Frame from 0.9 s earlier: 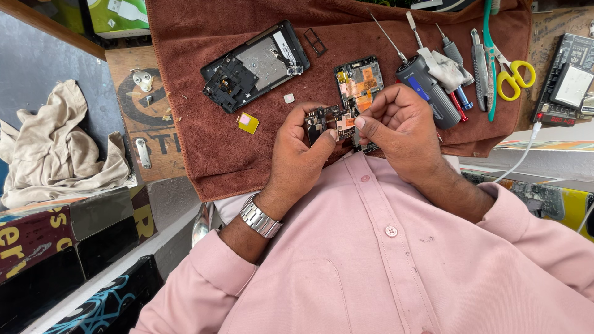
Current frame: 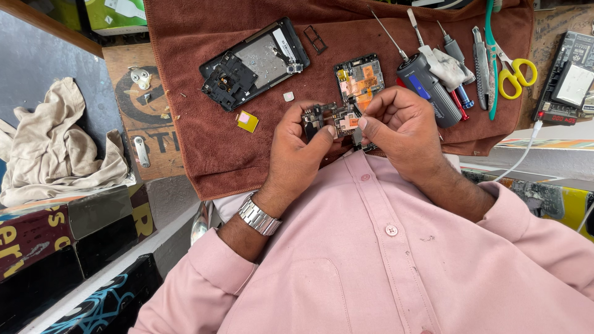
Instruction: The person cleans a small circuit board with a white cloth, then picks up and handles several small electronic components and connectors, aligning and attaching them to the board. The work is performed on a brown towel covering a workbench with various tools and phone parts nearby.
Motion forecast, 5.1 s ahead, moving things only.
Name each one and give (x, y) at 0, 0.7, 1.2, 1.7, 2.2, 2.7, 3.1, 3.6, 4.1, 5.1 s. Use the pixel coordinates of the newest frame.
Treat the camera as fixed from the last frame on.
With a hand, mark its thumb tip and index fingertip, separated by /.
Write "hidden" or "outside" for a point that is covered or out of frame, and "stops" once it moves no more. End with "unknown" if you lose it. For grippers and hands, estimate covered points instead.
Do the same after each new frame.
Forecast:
small phone circuit board: (330, 122) (329, 119) (332, 117) (332, 118) (334, 119) (335, 122) (335, 127) (335, 128) (340, 139) (347, 133)
left hand: (331, 128)/(328, 112) (330, 129)/(317, 92) (339, 137)/(324, 85) (340, 137)/(323, 87) (345, 140)/(327, 87) (347, 137)/(337, 113) (349, 140)/(336, 126) (348, 138)/(345, 122) (352, 143)/(348, 134) (344, 132)/(343, 125)
right hand: (362, 120)/(368, 110) (359, 131)/(350, 123) (356, 128)/(361, 112) (363, 122)/(358, 111) (354, 132)/(355, 111) (358, 133)/(357, 108) (358, 135)/(352, 123) (361, 136)/(355, 122) (365, 138)/(362, 130) (366, 131)/(360, 119)

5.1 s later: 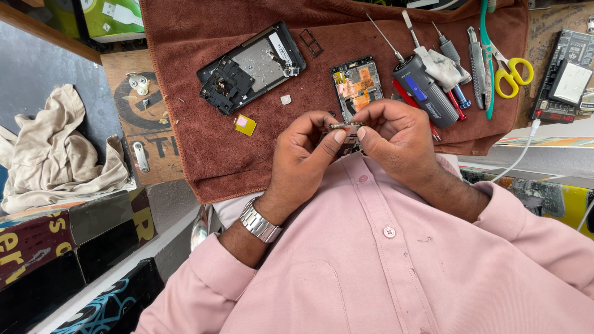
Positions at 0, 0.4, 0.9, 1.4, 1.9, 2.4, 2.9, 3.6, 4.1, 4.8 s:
small phone circuit board: (343, 135) (345, 136) (325, 126) (275, 104) (247, 103) (243, 132) (263, 137) (313, 137) (272, 107) (292, 103)
small square silver shield cover: (286, 99) (286, 99) (286, 99) (286, 99) (286, 99) hidden hidden (336, 125) (350, 105) (320, 127)
left hand: (340, 134)/(338, 128) (342, 139)/(336, 130) (327, 129)/(327, 118) (278, 100)/(277, 88) (214, 92)/(238, 79) (200, 109)/(263, 57) (240, 132)/(286, 65) (302, 109)/(314, 105) (260, 103)/(255, 92) (281, 107)/(263, 70)
right hand: (362, 133)/(356, 121) (361, 131)/(356, 125) (365, 121)/(358, 112) (390, 105)/(390, 98) (356, 132)/(355, 120) (303, 117)/(297, 101) (302, 116)/(300, 103) (344, 134)/(347, 124) (355, 109)/(356, 103) (339, 111)/(336, 98)

